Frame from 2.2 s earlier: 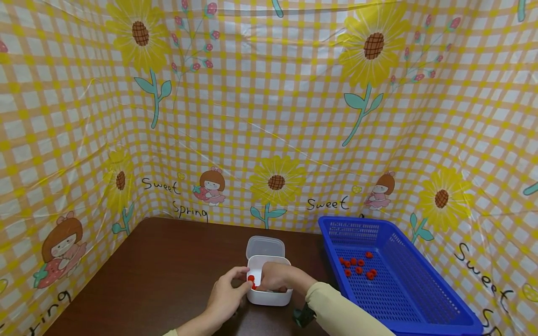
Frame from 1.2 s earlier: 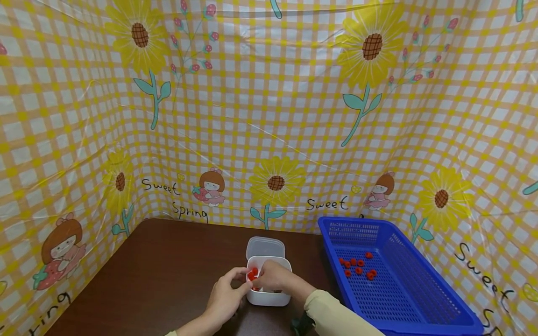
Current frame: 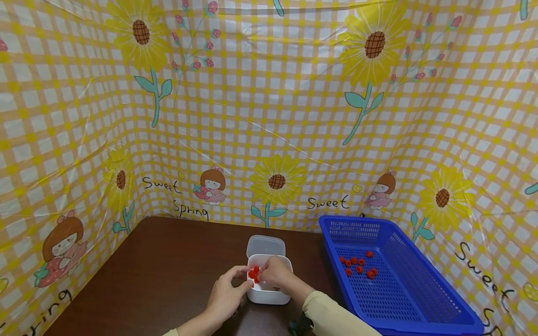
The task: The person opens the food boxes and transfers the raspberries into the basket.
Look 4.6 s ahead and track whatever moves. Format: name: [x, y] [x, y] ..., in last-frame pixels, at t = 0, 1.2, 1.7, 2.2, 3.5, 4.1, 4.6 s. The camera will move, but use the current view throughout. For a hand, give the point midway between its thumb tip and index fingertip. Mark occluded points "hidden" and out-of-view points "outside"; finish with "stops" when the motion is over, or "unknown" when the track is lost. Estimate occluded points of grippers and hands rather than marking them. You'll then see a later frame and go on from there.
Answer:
red raspberry: [256, 279] [258, 268] [275, 249] [298, 237] [349, 245] [342, 253] [342, 253]
right hand: [275, 278] [275, 267] [290, 248] [313, 235] [368, 244] [346, 237] [324, 235]

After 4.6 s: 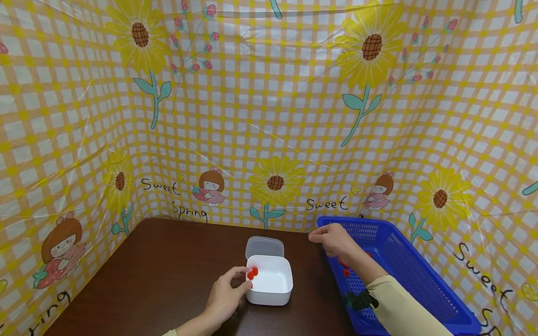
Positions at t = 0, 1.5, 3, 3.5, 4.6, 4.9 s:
right hand: [322, 236] [274, 264] [269, 273] stops

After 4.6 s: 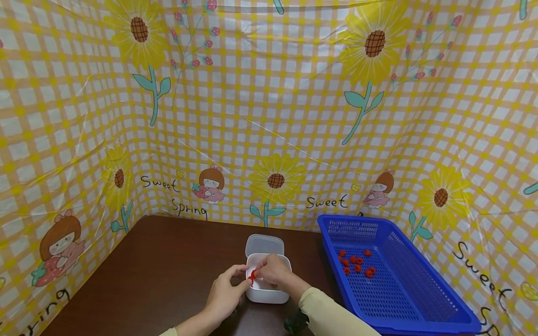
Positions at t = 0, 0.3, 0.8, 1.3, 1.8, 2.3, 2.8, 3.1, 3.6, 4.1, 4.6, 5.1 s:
red raspberry: [253, 274] [255, 271] [259, 262] [270, 252] [284, 241] [303, 233] [322, 229] [330, 230] [342, 235] [350, 242] [348, 258] [348, 258]
right hand: [270, 274] [272, 271] [275, 262] [285, 252] [300, 240] [318, 233] [335, 228] [344, 228] [356, 236] [370, 243] [370, 248] [358, 238]

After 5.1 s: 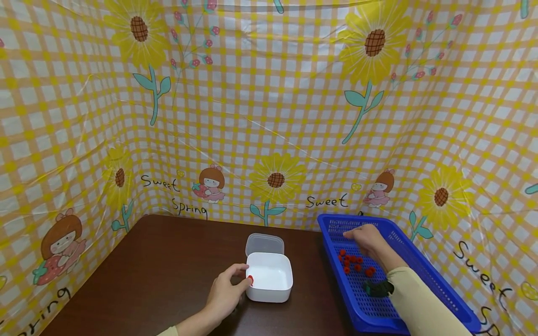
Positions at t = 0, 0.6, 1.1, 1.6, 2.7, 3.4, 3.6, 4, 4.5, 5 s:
right hand: [358, 237] [330, 227] [308, 236] [289, 248] [267, 267] [265, 275] stops

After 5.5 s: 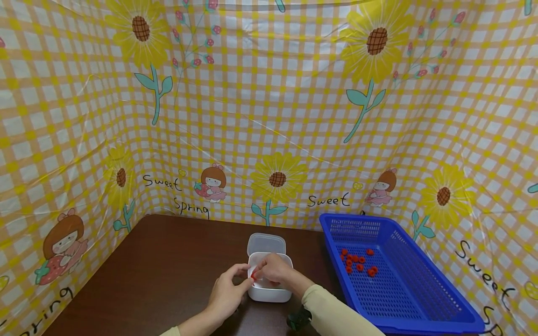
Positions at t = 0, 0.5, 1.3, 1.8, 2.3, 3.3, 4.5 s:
red raspberry: [254, 276] [255, 272] [280, 251] [306, 237] [331, 232] [357, 247] [354, 258]
right hand: [269, 275] [270, 271] [293, 248] [319, 235] [343, 230] [370, 245] [347, 232]

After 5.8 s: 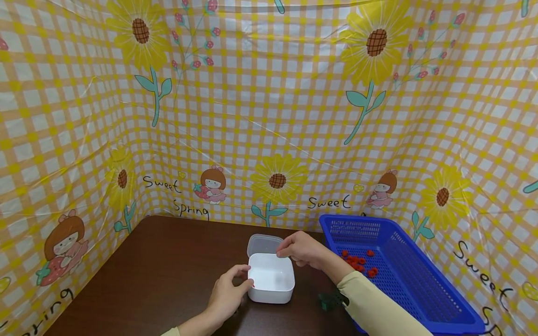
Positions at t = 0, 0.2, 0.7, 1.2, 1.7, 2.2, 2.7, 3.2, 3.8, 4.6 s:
right hand: [290, 252] [285, 257] [279, 268] [278, 283] [282, 286] [275, 282] [272, 283] [271, 281] [272, 280] [271, 273]

